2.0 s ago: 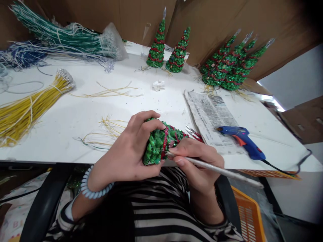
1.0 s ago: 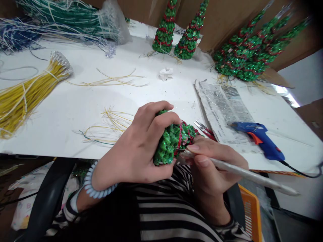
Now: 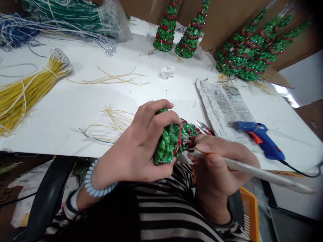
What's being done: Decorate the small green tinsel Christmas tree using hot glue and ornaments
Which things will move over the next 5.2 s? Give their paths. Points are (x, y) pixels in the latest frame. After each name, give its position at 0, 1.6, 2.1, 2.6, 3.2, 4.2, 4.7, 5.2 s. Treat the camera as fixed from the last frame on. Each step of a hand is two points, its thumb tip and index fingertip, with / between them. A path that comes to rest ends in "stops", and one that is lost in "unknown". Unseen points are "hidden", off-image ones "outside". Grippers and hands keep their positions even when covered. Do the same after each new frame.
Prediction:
small green tinsel Christmas tree: (174, 138) (174, 139) (173, 139) (170, 142) (169, 142) (171, 140) stops

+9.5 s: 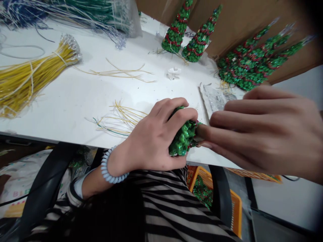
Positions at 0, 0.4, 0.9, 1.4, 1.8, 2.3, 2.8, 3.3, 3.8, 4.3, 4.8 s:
right hand: (200, 144)/(204, 136) (203, 143)/(209, 135) (214, 140)/(205, 137) (216, 130)/(204, 138) (199, 138)/(200, 138) (206, 142)/(209, 143) (211, 142)/(209, 144) (202, 138)/(209, 144) (221, 150)/(214, 156) (211, 140)/(211, 145) (200, 138)/(205, 142)

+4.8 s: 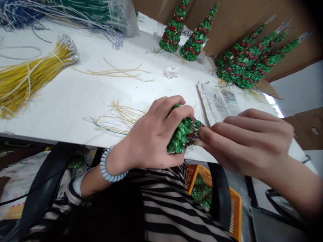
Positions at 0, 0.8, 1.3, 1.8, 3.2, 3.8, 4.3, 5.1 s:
small green tinsel Christmas tree: (185, 131) (187, 114) (178, 126) (191, 127) (193, 126) stops
left hand: (182, 149)/(197, 120) (192, 127)/(196, 133) (158, 80)/(162, 93) (196, 154)/(202, 107) (185, 144)/(195, 106) (184, 142)/(193, 105) (184, 142)/(195, 106) (184, 140)/(196, 105)
right hand: (197, 135)/(202, 140) (201, 128)/(200, 136) (203, 125)/(192, 120) (210, 135)/(201, 129) (203, 141)/(201, 124) (208, 141)/(201, 123) (208, 141)/(200, 123) (206, 138)/(199, 121)

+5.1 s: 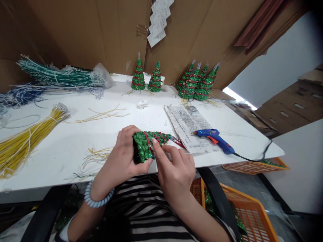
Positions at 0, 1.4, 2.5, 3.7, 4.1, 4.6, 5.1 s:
small green tinsel Christmas tree: (149, 144) (148, 144) (148, 143) (144, 149) (141, 148) (143, 148) (147, 146)
left hand: (149, 156)/(144, 132) (149, 156)/(143, 133) (150, 156)/(143, 128) (138, 135)/(136, 140) (113, 123)/(113, 127) (135, 138)/(134, 125) (143, 146)/(147, 130)
right hand: (160, 151)/(153, 141) (157, 151)/(152, 138) (157, 150)/(151, 139) (153, 138)/(149, 136) (154, 141)/(146, 136) (153, 147)/(148, 135) (153, 152)/(150, 143)

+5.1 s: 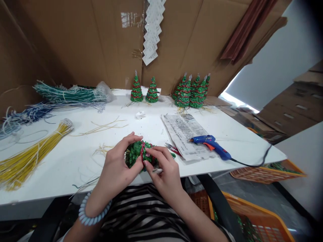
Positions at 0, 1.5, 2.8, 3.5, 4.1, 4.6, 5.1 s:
small green tinsel Christmas tree: (142, 155) (147, 156) (138, 151) (137, 150) (138, 149) (138, 150) (145, 150)
long white pointed tool: (157, 171) (151, 184) (140, 173) (141, 170) (143, 167) (148, 165) (165, 152)
left hand: (138, 155)/(141, 140) (129, 162)/(134, 152) (123, 162)/(125, 160) (124, 159)/(124, 161) (124, 159)/(123, 161) (124, 159)/(124, 161) (120, 156)/(120, 158)
right hand: (147, 160)/(145, 151) (143, 166)/(143, 156) (138, 162)/(138, 150) (141, 159)/(141, 145) (143, 158)/(142, 150) (140, 159)/(145, 154) (147, 152)/(156, 146)

